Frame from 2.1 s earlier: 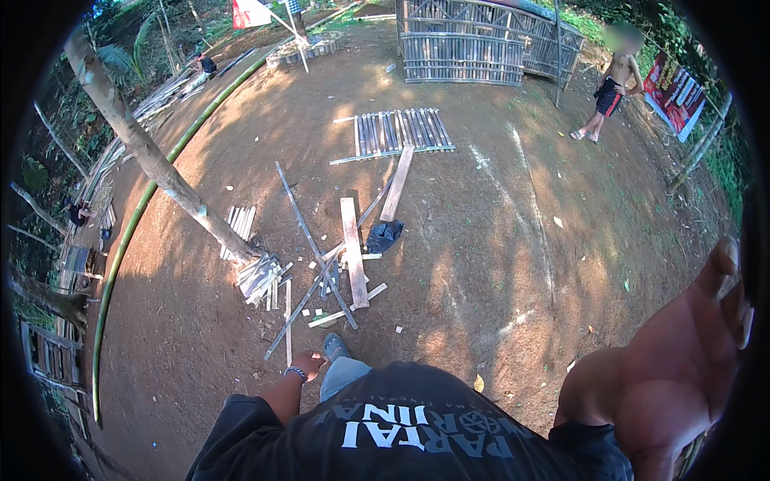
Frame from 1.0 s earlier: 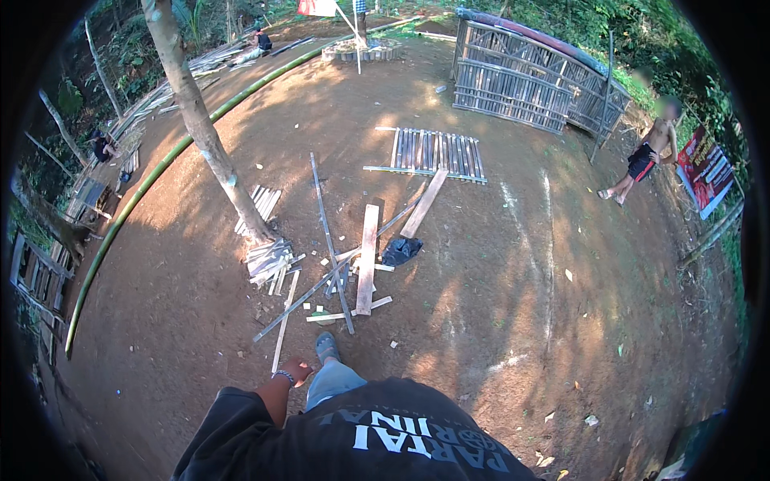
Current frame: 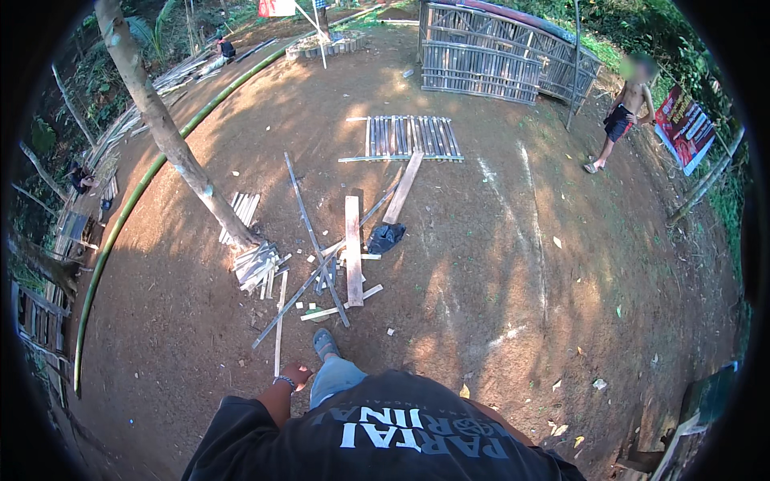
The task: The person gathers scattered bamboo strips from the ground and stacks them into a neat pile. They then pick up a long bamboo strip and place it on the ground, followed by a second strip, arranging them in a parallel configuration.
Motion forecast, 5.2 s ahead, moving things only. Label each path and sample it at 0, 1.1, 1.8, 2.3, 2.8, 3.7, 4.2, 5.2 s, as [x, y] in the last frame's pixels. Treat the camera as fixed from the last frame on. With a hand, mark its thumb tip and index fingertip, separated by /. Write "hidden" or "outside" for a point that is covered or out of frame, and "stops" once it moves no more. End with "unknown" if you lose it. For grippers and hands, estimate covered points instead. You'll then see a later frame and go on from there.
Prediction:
left hand: [313, 371]/[304, 374] [311, 363]/[308, 357] [314, 369]/[307, 364] [297, 365]/[297, 352] [301, 368]/[294, 353] [302, 366]/[301, 357] [302, 359]/[298, 362] [338, 342]/[330, 344]
right hand: [444, 412]/[439, 403] [461, 399]/[460, 395] [459, 399]/[465, 390] [467, 390]/[473, 377] [464, 394]/[461, 386] [462, 390]/[468, 381] [459, 391]/[458, 385] [477, 396]/[486, 389]

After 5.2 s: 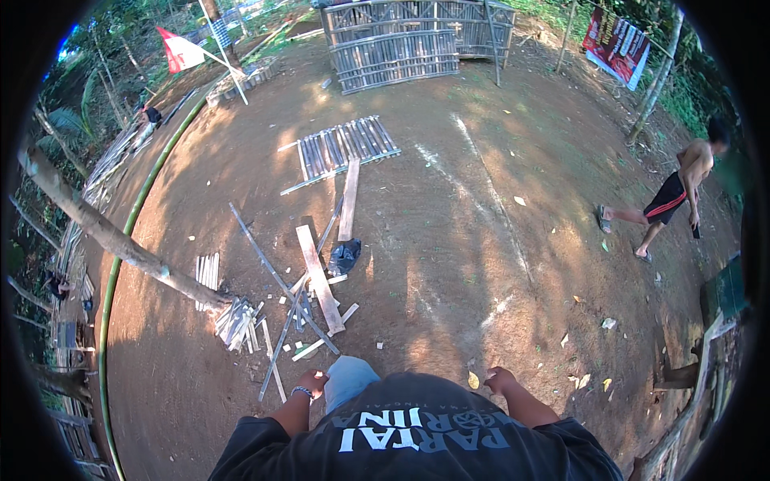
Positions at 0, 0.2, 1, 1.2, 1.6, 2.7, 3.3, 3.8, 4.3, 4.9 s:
left hand: [328, 376]/[323, 379] [335, 362]/[329, 366] [343, 211]/[337, 216] [350, 195]/[344, 201] [386, 172]/[371, 176] [370, 102]/[366, 111] [412, 70]/[413, 73] [443, 65]/[444, 68] [439, 77]/[439, 81] [412, 108]/[412, 116]
right hand: [482, 386]/[490, 376] [491, 390]/[498, 380] [483, 236]/[489, 234] [475, 239]/[477, 237] [542, 197]/[544, 196] [422, 83]/[420, 84] [401, 66]/[401, 69] [413, 62]/[414, 65] [411, 61]/[412, 62] [364, 115]/[365, 114]

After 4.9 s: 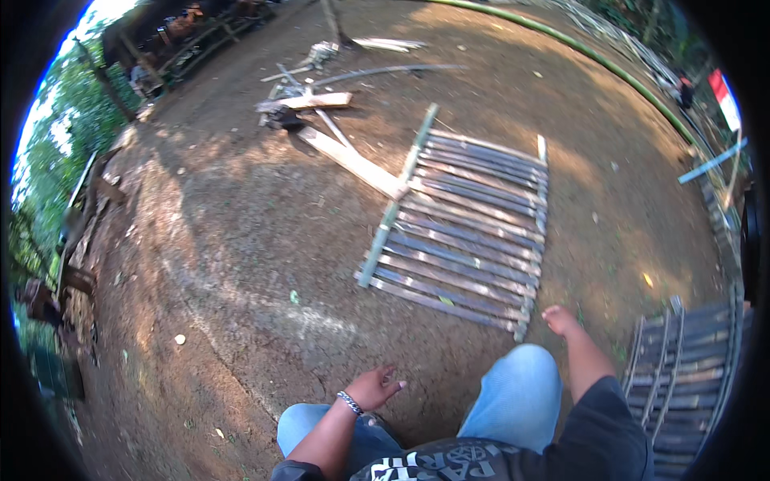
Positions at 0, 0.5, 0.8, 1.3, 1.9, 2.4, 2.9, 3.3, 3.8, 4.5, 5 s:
long green bamboo strip: [540, 234] [540, 234] [540, 234] [537, 243] [542, 248] [546, 243] [565, 238] [577, 172] [285, 303] [251, 432] [229, 430]
left hand: [403, 384]/[393, 369] [383, 422]/[376, 410] [382, 437]/[374, 425] [380, 430]/[373, 419] [376, 428]/[368, 418] [387, 422]/[378, 410] [401, 415]/[391, 402] [410, 419]/[398, 401] [328, 436]/[310, 404] [322, 461]/[316, 465] [291, 457]/[285, 461]
right hand: [542, 315]/[545, 321] [518, 337]/[525, 330] [510, 344]/[530, 326] [512, 344]/[530, 332] [525, 345]/[535, 339] [531, 336]/[532, 337] [554, 324]/[558, 324] [561, 281]/[566, 279] [361, 369]/[362, 361] [401, 409]/[391, 389] [434, 374]/[432, 354]

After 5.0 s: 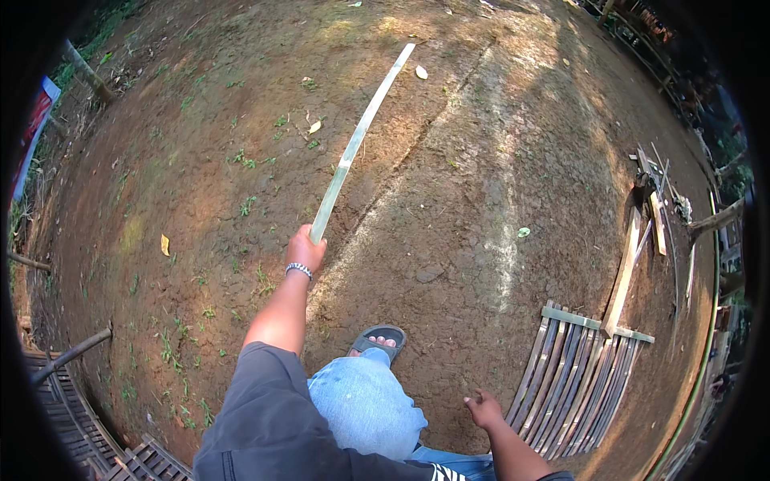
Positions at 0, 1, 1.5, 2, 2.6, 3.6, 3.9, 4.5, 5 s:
long green bamboo strip: [351, 150] [332, 145] [334, 149] [335, 152] [310, 136] [278, 140] stops
short brown bamboo slat: [529, 367] [529, 367] [529, 367] [529, 367] [529, 367] [529, 367] [524, 368] [521, 375] [445, 317]
left hand: [324, 239]/[313, 229] [278, 251]/[262, 235] [281, 249]/[272, 240] [291, 252]/[276, 243] [271, 225]/[259, 221] [313, 301]/[312, 288] [327, 289]/[327, 276] [364, 296]/[365, 283] [378, 316]/[376, 305]
right hand: [464, 401]/[479, 391] [462, 409]/[473, 400] [464, 418]/[475, 410] [457, 391]/[467, 381] [461, 396]/[471, 387] [476, 408]/[485, 402] [500, 422]/[514, 417] [500, 422]/[511, 416] [443, 395]/[453, 380]

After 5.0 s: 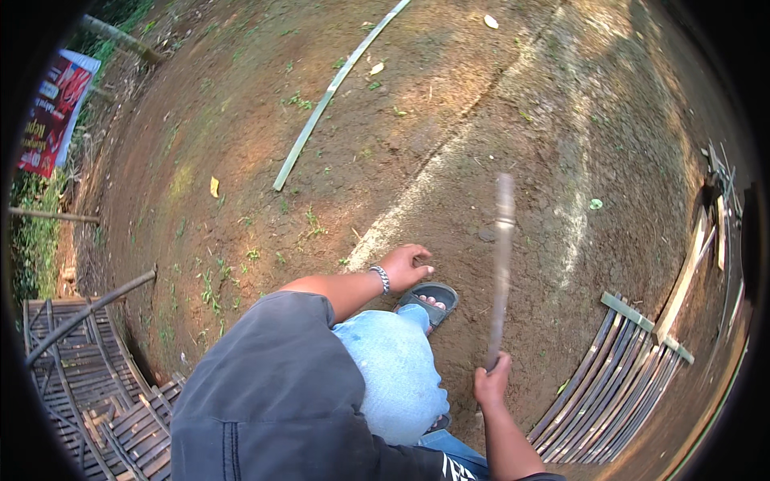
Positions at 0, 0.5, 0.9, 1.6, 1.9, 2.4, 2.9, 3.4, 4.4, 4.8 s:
long green bamboo strip: [331, 89] [331, 89] [331, 89] [335, 84] [335, 84] [338, 82] [342, 83] [359, 77] [406, 88] [400, 88]
short brown bamboo slat: [500, 283] [375, 228] [389, 219] [463, 234] [459, 230] [458, 233] [453, 241] [432, 222] [421, 213] [416, 214]
left hand: [429, 271]/[428, 259] [380, 226]/[382, 229] [344, 223]/[342, 222] [285, 186]/[278, 177] [278, 186]/[278, 180] [283, 188]/[275, 183] [303, 177]/[290, 176] [325, 174]/[313, 174] [344, 186]/[334, 171] [337, 182]/[327, 168]
right hand: [483, 369]/[496, 354] [471, 296]/[467, 269] [475, 289]/[471, 265] [519, 348]/[527, 327] [514, 341]/[522, 320] [518, 341]/[525, 322] [520, 343]/[525, 321] [527, 301]/[524, 275] [514, 273]/[511, 258] [512, 273]/[507, 259]

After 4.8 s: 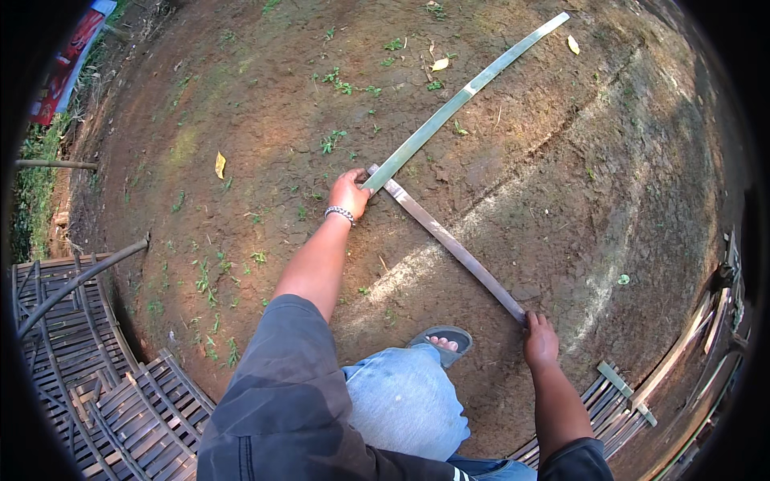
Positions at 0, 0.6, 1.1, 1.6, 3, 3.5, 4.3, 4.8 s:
short brown bamboo slat: [450, 244] [454, 249] [453, 250] [453, 250] [457, 256] [457, 255] [458, 255] [469, 263]
left hand: [370, 190]/[362, 171] [372, 194]/[367, 171] [371, 193]/[366, 174] [371, 195]/[366, 174] [372, 192]/[365, 174] [370, 192]/[364, 175] [373, 195]/[363, 173] [379, 297]/[383, 279]
right hand: [530, 331]/[529, 315] [532, 331]/[530, 316] [531, 335]/[532, 318] [531, 333]/[530, 313] [537, 338]/[539, 330] [535, 339]/[539, 329] [535, 340]/[541, 327] [476, 413]/[491, 393]

